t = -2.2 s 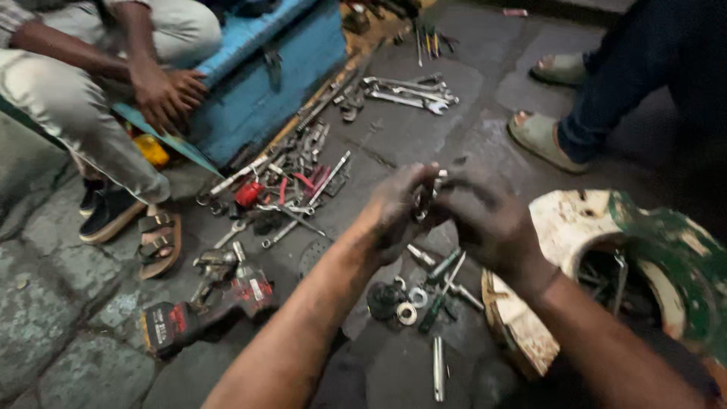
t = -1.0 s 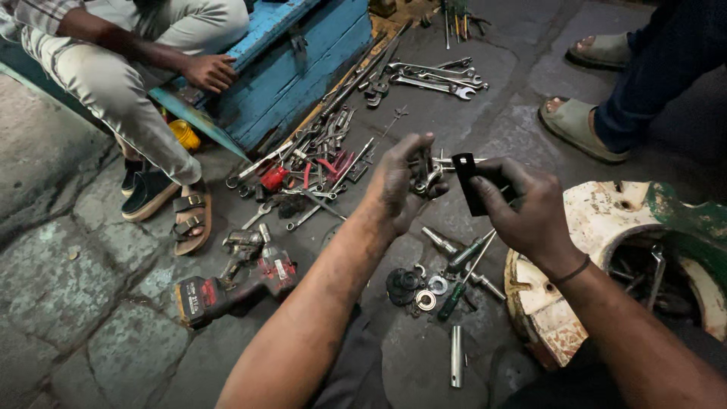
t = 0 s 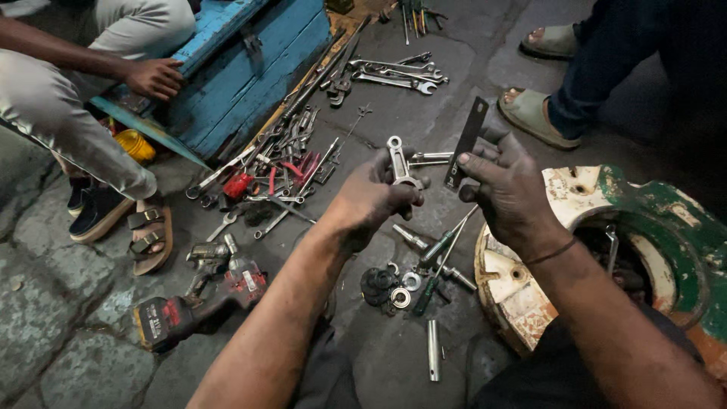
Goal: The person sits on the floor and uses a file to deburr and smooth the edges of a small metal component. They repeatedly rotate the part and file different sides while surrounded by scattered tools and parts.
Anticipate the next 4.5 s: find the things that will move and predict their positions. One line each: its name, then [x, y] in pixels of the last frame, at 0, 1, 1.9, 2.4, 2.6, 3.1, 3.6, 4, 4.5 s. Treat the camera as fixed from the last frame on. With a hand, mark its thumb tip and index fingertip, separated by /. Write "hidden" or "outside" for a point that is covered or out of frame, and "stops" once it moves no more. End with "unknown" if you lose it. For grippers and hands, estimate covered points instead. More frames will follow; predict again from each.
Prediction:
small silver connecting rod: [400, 167] [399, 172] [404, 177] [407, 171] [407, 169] [404, 160] [412, 165] [397, 151] [406, 161]
flat black file blade: [466, 144] [453, 174] [424, 174] [443, 154] [444, 154] [431, 170] [432, 154] [427, 163] [440, 153]
left hand: [417, 191]/[416, 159] [403, 201]/[411, 168] [404, 188]/[411, 184] [401, 181]/[408, 187] [403, 179]/[407, 187] [402, 166]/[409, 173] [411, 173]/[416, 184] [396, 164]/[402, 177] [411, 176]/[419, 188]
right hand: [463, 159]/[467, 132] [440, 176]/[436, 163] [433, 187]/[431, 153] [440, 174]/[439, 135] [439, 170]/[438, 130] [438, 178]/[436, 137] [432, 166]/[429, 128] [435, 172]/[430, 137] [441, 160]/[441, 125]

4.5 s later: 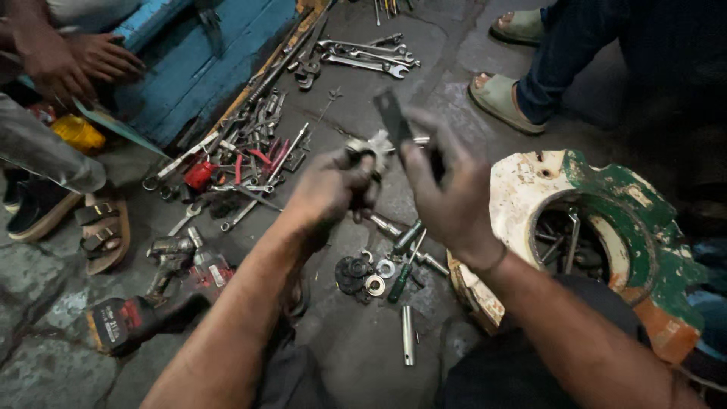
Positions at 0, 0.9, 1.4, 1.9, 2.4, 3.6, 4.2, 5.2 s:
small silver connecting rod: [373, 148] [387, 152] [393, 144] [377, 153] [350, 159] [356, 173] [350, 179] [344, 185]
flat black file blade: [406, 139] [406, 141] [413, 143] [393, 176] [380, 186] [368, 207] [360, 220] [400, 159]
left hand: [378, 163]/[386, 175] [376, 168]/[386, 180] [371, 153]/[383, 156] [358, 118]/[360, 122] [274, 103]/[346, 135] [342, 109]/[361, 153] [331, 108]/[352, 151] [319, 106]/[342, 151]
right hand: [408, 146]/[406, 109] [425, 129]/[415, 130] [427, 137]/[421, 136] [400, 166]/[406, 179] [404, 179]/[396, 184] [397, 183]/[393, 173] [385, 185]/[387, 173] [402, 174]/[406, 164]

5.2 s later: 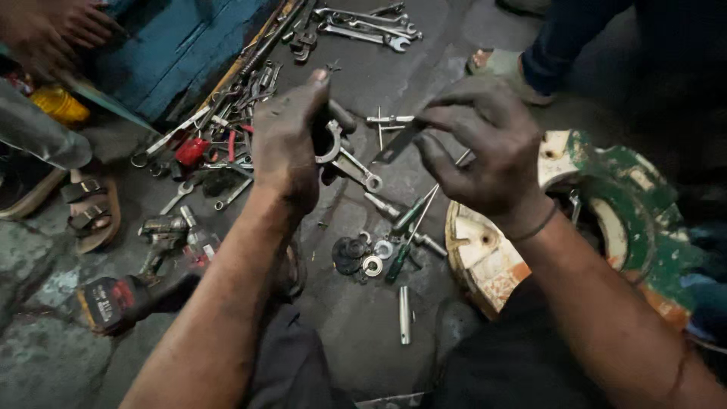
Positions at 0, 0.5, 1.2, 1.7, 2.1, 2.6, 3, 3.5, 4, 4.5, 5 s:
small silver connecting rod: [348, 162] [347, 167] [337, 161] [343, 128] [348, 118] [344, 117] [333, 120] [334, 115] [334, 112] [330, 110] [328, 111]
flat black file blade: [409, 134] [390, 158] [444, 92] [434, 108] [396, 123] [399, 133] [385, 130] [386, 152] [370, 156] stops
left hand: [321, 72]/[345, 125] [320, 76]/[346, 129] [296, 74]/[327, 120] [304, 65]/[319, 101] [291, 56]/[325, 100] [268, 59]/[306, 100] [255, 66]/[296, 106] [252, 59]/[294, 101] [250, 58]/[296, 102] stops
right hand: [411, 151]/[416, 140] [395, 160]/[399, 149] [436, 106]/[436, 93] [438, 114]/[438, 112] [393, 139]/[396, 100] [391, 141]/[388, 86] [381, 150]/[375, 96] [385, 156]/[374, 100] [378, 157]/[373, 105] [379, 161]/[372, 113] [380, 166]/[371, 118]

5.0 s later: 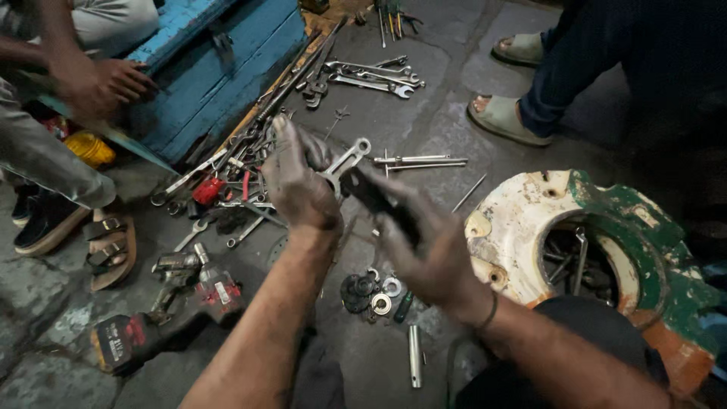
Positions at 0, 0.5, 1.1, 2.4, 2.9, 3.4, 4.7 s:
small silver connecting rod: [343, 166] [346, 166] [347, 167] [368, 180] [390, 163] [385, 150] [419, 154]
flat black file blade: [382, 204] [402, 178] [395, 185] [391, 179] [431, 173] [436, 183] [447, 144]
left hand: [273, 121]/[312, 157] [277, 123]/[316, 158] [279, 124]/[314, 156] [323, 125]/[335, 139] [349, 115]/[352, 125] [336, 112]/[343, 127] [375, 113]/[383, 124]
right hand: [391, 215]/[382, 173] [396, 194]/[398, 148] [393, 204]/[390, 160] [390, 196]/[388, 142] [430, 185]/[428, 136] [438, 186]/[437, 144] [438, 166]/[439, 138]

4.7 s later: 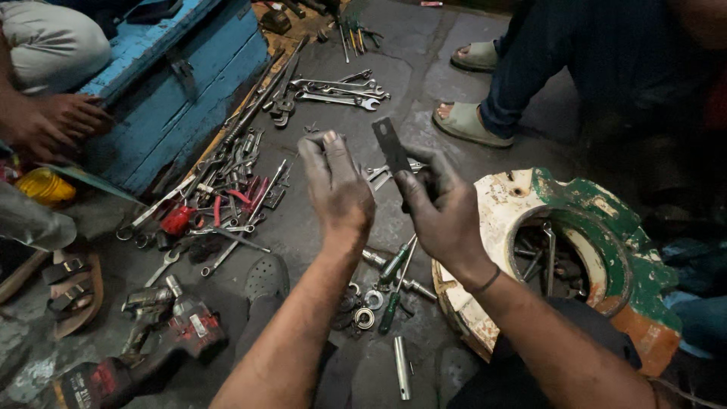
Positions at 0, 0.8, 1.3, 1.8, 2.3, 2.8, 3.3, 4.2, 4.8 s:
small silver connecting rod: [375, 173] [356, 177] [389, 207] [415, 216] [422, 214] [422, 214] [420, 209] [423, 209] [355, 195]
flat black file blade: [399, 162] [400, 176] [394, 169] [408, 174] [416, 168] [418, 168] [414, 168] [428, 149] [386, 177]
left hand: [328, 136]/[337, 146] [313, 130]/[315, 146] [392, 196]/[362, 122] [120, 5]/outside [190, 40]/outside [316, 122]/[415, 64] [173, 46]/[145, 22] [416, 188]/[424, 181] [347, 180]/[357, 209]
right hand: [392, 184]/[391, 156] [398, 180]/[400, 162] [403, 169]/[378, 179] [415, 165]/[410, 182] [420, 163]/[415, 181] [423, 162]/[416, 179] [420, 158]/[413, 170] [436, 145]/[434, 150] [397, 181]/[397, 172]

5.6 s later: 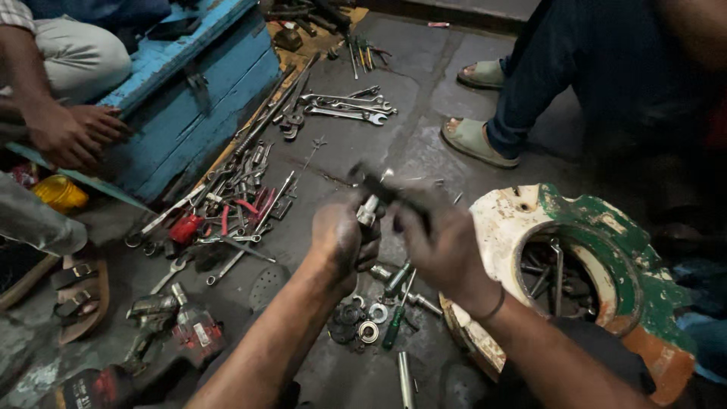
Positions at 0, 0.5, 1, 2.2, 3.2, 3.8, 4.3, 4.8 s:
small silver connecting rod: [373, 202] [369, 202] [368, 205] [362, 213] [366, 203] [362, 203] [359, 203] [366, 205]
flat black file blade: [392, 195] [398, 189] [393, 187] [422, 183] [429, 180] [427, 175] [420, 177] [432, 168]
left hand: [358, 193]/[374, 212] [359, 191]/[370, 218] [323, 171]/[364, 206] [325, 168]/[361, 213] [321, 174]/[370, 210] [321, 170]/[358, 216] [321, 172]/[346, 233] [332, 169]/[364, 213]
right hand: [404, 204]/[399, 183] [404, 202]/[399, 176] [396, 202]/[395, 179] [402, 195]/[411, 180] [404, 189]/[410, 179] [395, 193]/[408, 179] [392, 192]/[408, 180] [398, 188]/[408, 183]

